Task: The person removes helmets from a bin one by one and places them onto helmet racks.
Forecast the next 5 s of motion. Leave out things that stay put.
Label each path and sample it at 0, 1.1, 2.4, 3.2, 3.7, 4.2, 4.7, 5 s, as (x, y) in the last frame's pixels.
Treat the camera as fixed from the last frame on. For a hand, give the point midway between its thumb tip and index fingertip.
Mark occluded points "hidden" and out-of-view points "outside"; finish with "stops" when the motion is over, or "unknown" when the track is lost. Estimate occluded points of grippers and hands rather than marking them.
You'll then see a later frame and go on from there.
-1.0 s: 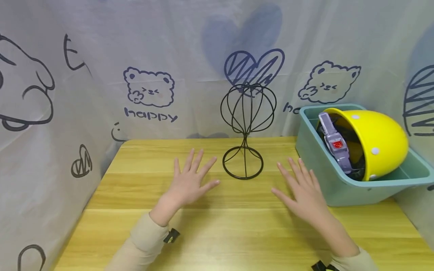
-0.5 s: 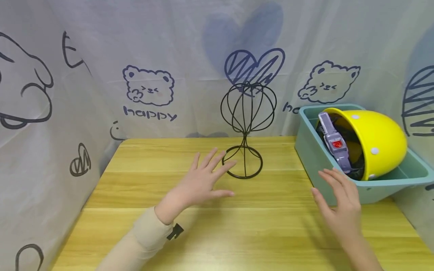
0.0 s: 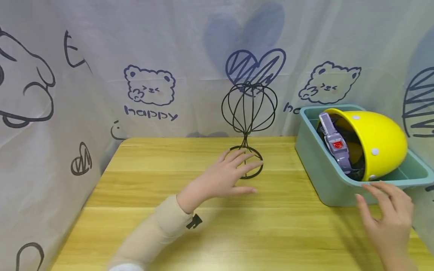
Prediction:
yellow hard hat: (368, 144) (368, 144) (368, 144) (363, 140) (366, 140) (367, 136) (363, 135) (365, 132)
left hand: (256, 174) (308, 154) (340, 142) (339, 146) (340, 147) (340, 152) (336, 151) (336, 149)
right hand: (353, 188) (368, 184) stops

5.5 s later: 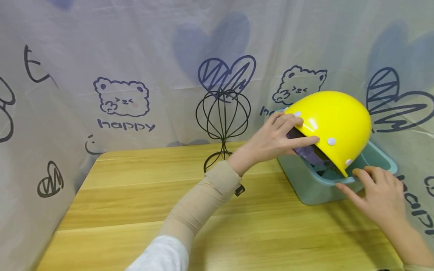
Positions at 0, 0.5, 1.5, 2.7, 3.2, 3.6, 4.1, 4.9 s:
yellow hard hat: (330, 129) (327, 122) (317, 108) (294, 78) (272, 67) (251, 70) (239, 75) (228, 91)
left hand: (303, 148) (300, 141) (287, 132) (269, 102) (251, 96) (235, 98) (222, 105) (213, 121)

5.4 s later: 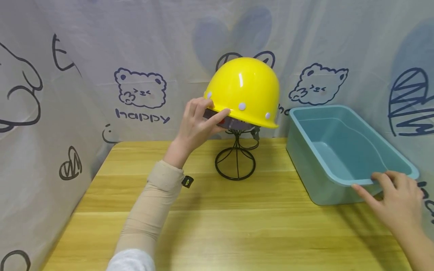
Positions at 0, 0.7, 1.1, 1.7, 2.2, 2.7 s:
yellow hard hat: (243, 93) (240, 98) (240, 100) (241, 103) stops
left hand: (227, 121) (221, 130) (217, 135) (219, 143) (218, 148) (214, 150)

